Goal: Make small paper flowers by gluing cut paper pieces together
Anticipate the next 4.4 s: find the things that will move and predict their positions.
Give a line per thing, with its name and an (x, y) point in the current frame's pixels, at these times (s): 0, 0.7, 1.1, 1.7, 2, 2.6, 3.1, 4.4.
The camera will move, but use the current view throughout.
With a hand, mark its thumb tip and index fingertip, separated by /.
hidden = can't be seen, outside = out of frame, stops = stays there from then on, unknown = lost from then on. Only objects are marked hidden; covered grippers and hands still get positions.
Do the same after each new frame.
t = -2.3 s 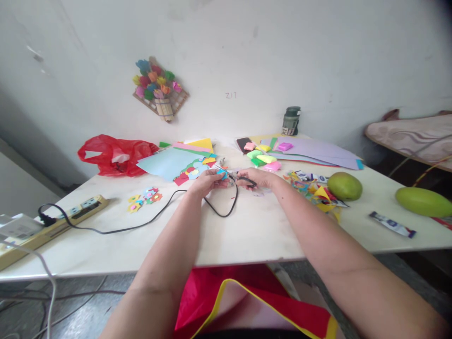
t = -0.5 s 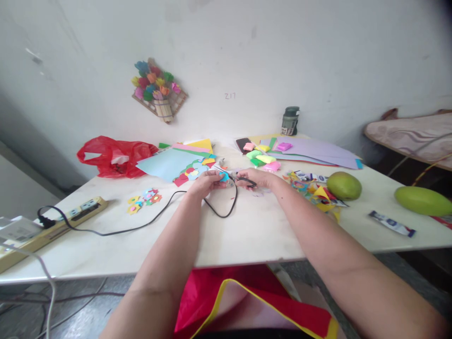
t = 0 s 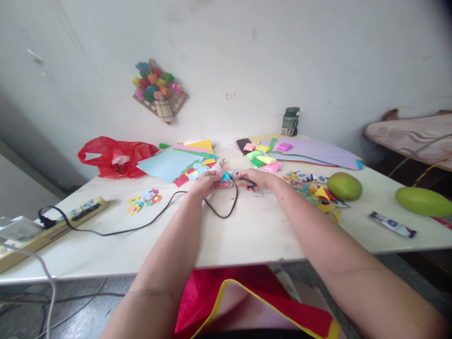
black-handled scissors: (240, 179) (240, 179) (240, 179) (240, 178) (240, 178) (241, 178) (242, 175) (239, 164)

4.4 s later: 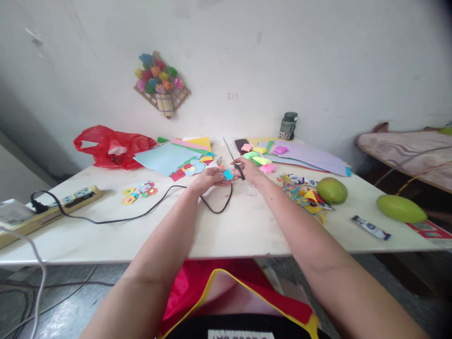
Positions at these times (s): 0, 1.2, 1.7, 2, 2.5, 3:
black-handled scissors: (235, 163) (242, 162) (237, 163) (236, 162) (243, 162) (248, 162)
blue paper flower: (228, 174) (225, 171) (227, 174) (227, 176) (216, 171) (216, 180)
left hand: (226, 178)/(228, 174) (225, 175)/(222, 166) (225, 175)/(224, 168) (226, 176)/(224, 172) (216, 168)/(212, 170) (216, 178)/(214, 178)
right hand: (231, 173)/(231, 165) (233, 169)/(235, 162) (233, 172)/(232, 164) (232, 173)/(232, 165) (236, 169)/(240, 163) (245, 170)/(247, 162)

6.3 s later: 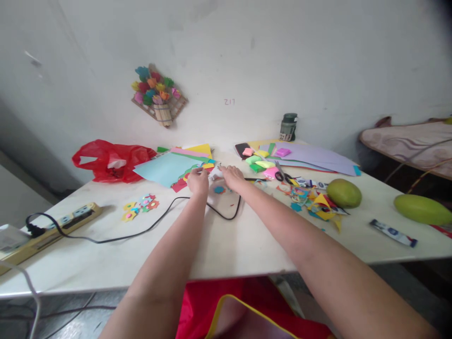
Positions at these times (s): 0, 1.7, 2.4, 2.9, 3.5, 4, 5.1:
white hot glue gun: (215, 173) (230, 163) (233, 156) (226, 160) (219, 164) (219, 164) (229, 164)
right hand: (226, 178)/(221, 170) (231, 175)/(232, 171) (232, 158)/(228, 159) (234, 162)/(231, 158) (256, 179)/(252, 177) unknown

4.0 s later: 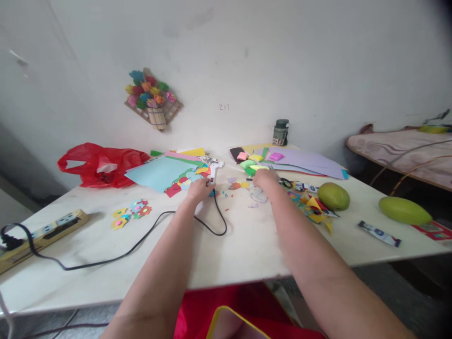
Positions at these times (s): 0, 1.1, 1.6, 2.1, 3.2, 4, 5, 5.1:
white hot glue gun: (214, 169) (224, 168) (216, 171) (218, 174) stops
yellow paper flower: (244, 185) (244, 185) (244, 185) (244, 185) (236, 183) (242, 179) (227, 188) (227, 188)
orange paper flower: (235, 186) (235, 186) (235, 186) (235, 186) (235, 186) (237, 179) (218, 182) (218, 182)
left hand: (213, 184)/(210, 188) (196, 180)/(196, 177) (192, 180)/(192, 175) (211, 186)/(211, 183) (215, 193)/(211, 189) (214, 192)/(213, 188) (217, 181)/(216, 176) (219, 181)/(216, 176)

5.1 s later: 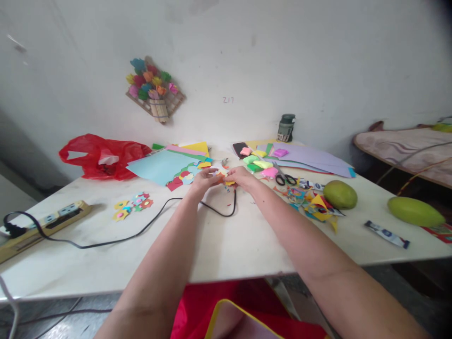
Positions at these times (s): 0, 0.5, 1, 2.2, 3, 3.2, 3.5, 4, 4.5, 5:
black pen: (253, 185) (253, 185) (253, 185) (253, 185) hidden hidden hidden (252, 186) (243, 164) (242, 162)
yellow paper flower: (230, 183) (223, 176) (221, 176) (220, 178) (223, 181) (223, 181) hidden hidden hidden hidden
left hand: (222, 175)/(218, 171) (223, 177)/(219, 170) (221, 178)/(217, 169) (221, 180)/(216, 172) (222, 180)/(218, 171) (221, 180)/(219, 170) (221, 178)/(218, 171) (215, 183)/(217, 173) stops
right hand: (223, 180)/(226, 178) (222, 170)/(220, 164) (227, 164)/(225, 160) (232, 176)/(236, 177) (223, 171)/(223, 166) (223, 174)/(220, 169) (223, 172)/(221, 168) (251, 187)/(250, 185) (247, 157)/(245, 155) (248, 168)/(243, 167)

